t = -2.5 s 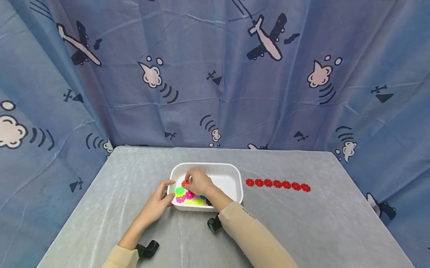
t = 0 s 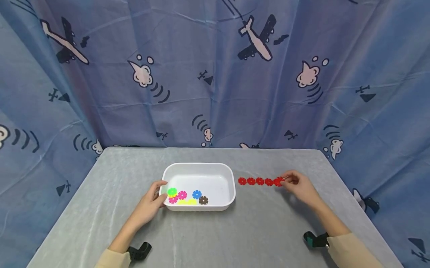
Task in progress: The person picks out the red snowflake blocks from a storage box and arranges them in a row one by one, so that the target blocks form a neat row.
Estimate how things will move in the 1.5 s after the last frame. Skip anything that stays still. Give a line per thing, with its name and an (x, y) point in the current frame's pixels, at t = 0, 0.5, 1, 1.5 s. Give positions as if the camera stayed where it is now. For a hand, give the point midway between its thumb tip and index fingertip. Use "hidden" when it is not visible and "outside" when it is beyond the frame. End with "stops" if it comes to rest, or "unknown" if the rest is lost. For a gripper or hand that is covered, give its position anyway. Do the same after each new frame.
red snowflake block: (281, 180) (302, 180) (306, 185) (305, 185)
right hand: (288, 180) (310, 178) (314, 182) (313, 181)

